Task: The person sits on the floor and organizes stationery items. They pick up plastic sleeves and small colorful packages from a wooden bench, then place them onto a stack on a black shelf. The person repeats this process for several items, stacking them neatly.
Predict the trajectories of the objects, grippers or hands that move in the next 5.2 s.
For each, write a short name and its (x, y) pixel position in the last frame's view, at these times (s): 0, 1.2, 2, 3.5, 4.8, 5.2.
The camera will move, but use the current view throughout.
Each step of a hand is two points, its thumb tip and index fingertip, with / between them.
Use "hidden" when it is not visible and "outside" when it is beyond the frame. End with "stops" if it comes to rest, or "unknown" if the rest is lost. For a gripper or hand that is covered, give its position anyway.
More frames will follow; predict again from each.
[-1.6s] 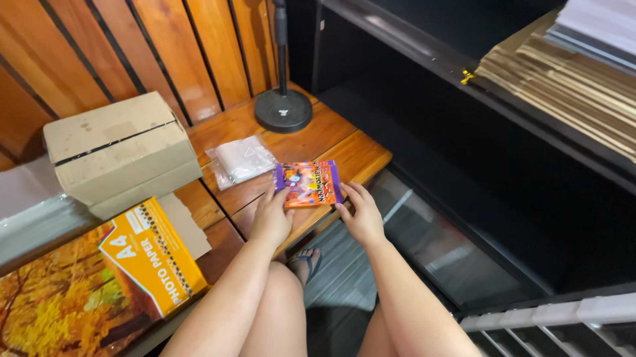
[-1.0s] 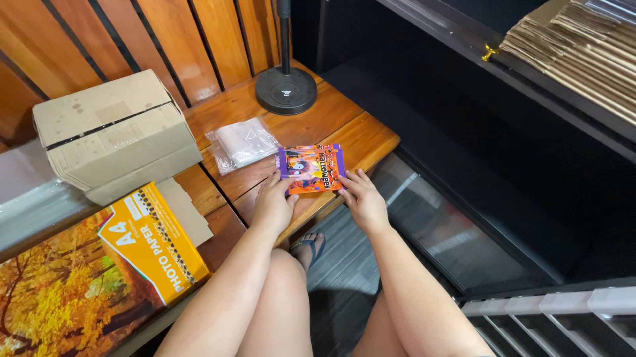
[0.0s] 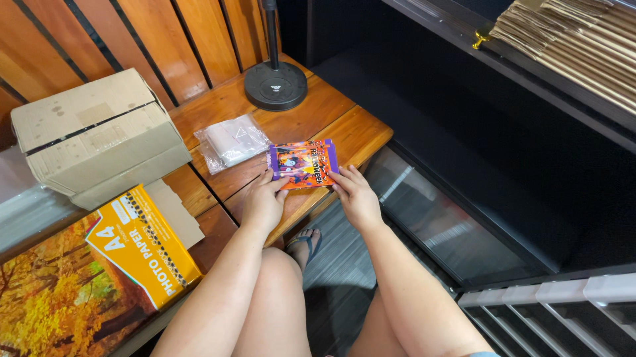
orange and purple Halloween packet with cartoon figure: (303, 164) (304, 164) (303, 164) (363, 146) outside outside
left hand: (286, 192)/(289, 179) (287, 193)/(288, 181) (287, 191)/(291, 180) (325, 171)/(332, 154) outside outside
right hand: (334, 186)/(329, 172) (334, 187)/(330, 173) (334, 185)/(331, 174) (401, 176)/(398, 163) outside outside

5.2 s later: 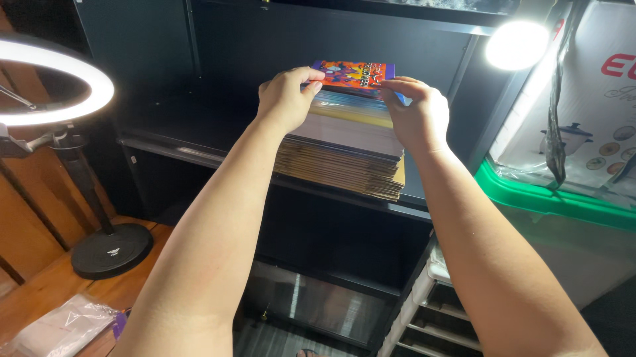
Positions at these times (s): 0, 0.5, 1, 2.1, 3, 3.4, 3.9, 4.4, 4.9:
orange and purple Halloween packet with cartoon figure: (354, 74) (351, 89) stops
orange and purple Halloween packet with haunted house: (122, 322) (122, 322) hidden (155, 319) stops
left hand: (317, 82)/(324, 77) (314, 84)/(327, 88) (282, 136)/(287, 116) outside/(131, 340) outside/(138, 342) outside/(143, 345) stops
right hand: (384, 90)/(381, 85) (383, 97)/(383, 98) (357, 126)/(354, 116) (200, 321)/(197, 304) (198, 323)/(187, 314) stops

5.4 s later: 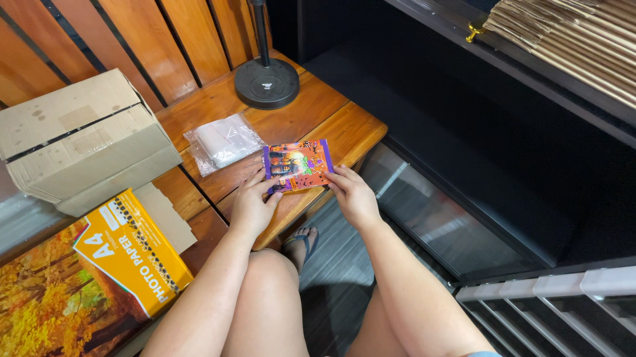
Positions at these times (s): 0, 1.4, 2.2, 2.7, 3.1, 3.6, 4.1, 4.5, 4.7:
orange and purple Halloween packet with haunted house: (298, 166) (297, 164) (398, 120) outside outside outside outside outside outside
left hand: (281, 194)/(279, 179) (281, 190)/(282, 177) (348, 155)/(353, 130) outside outside outside outside outside (577, 39)/outside
right hand: (330, 184)/(325, 173) (332, 182)/(328, 174) (439, 161)/(435, 145) outside outside outside outside outside outside

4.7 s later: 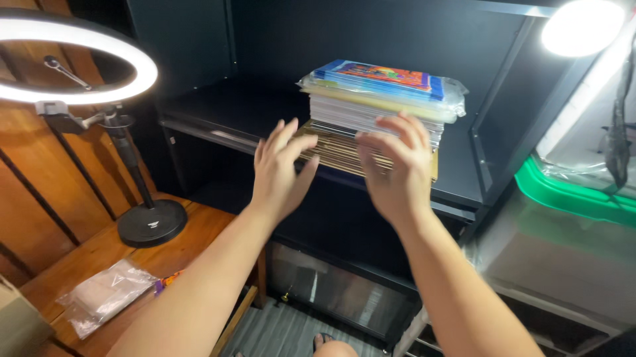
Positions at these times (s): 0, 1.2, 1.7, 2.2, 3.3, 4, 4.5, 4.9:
orange and purple Halloween packet with cartoon figure: (170, 283) (184, 289) stops
left hand: (315, 160)/(316, 139) (187, 326)/(174, 302) (185, 324)/(178, 307) (188, 325)/(180, 307) (180, 324)/(181, 311) (181, 325)/(182, 313) (183, 328)/(182, 314) (182, 330)/(181, 317)
right hand: (361, 145)/(360, 135) (231, 289)/(228, 277) (227, 296)/(218, 283) (224, 299)/(221, 292) stops

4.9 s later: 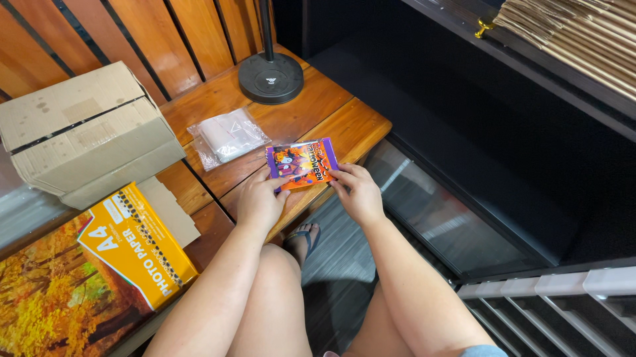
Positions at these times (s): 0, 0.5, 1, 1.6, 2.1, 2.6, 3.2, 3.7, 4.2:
orange and purple Halloween packet with cartoon figure: (302, 165) (302, 164) (302, 161) (303, 159) (310, 162) (431, 73) outside outside outside
left hand: (287, 193)/(288, 182) (287, 193)/(288, 181) (287, 185)/(288, 174) (287, 181)/(285, 169) (291, 179)/(288, 165) (377, 112)/(379, 83) outside outside outside
right hand: (332, 183)/(331, 173) (332, 182)/(331, 173) (333, 179)/(331, 172) (335, 176)/(333, 169) (342, 179)/(339, 173) (474, 124)/(477, 110) outside outside outside

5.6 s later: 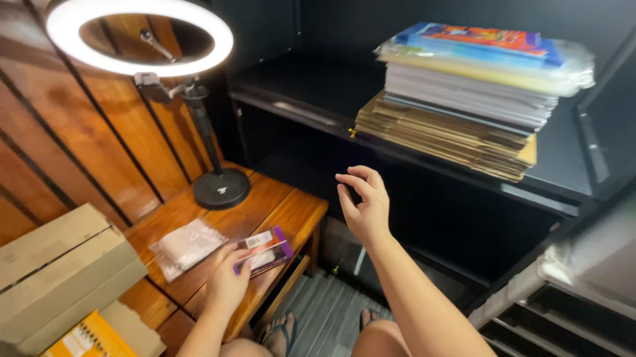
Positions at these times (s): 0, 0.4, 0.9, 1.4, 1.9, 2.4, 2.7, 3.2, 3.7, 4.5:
orange and purple packet with white barcode labels: (261, 251) (261, 251) (194, 251) (203, 248) (194, 245) (195, 243) (194, 243) (189, 242) (190, 241) (199, 239)
left hand: (246, 264)/(249, 255) (248, 279)/(243, 265) (250, 279)/(241, 258) (249, 279)/(244, 264) stops
right hand: (341, 185)/(337, 178) (311, 244)/(310, 234) (292, 262)/(285, 242) (289, 261)/(284, 250) (287, 258)/(283, 252) stops

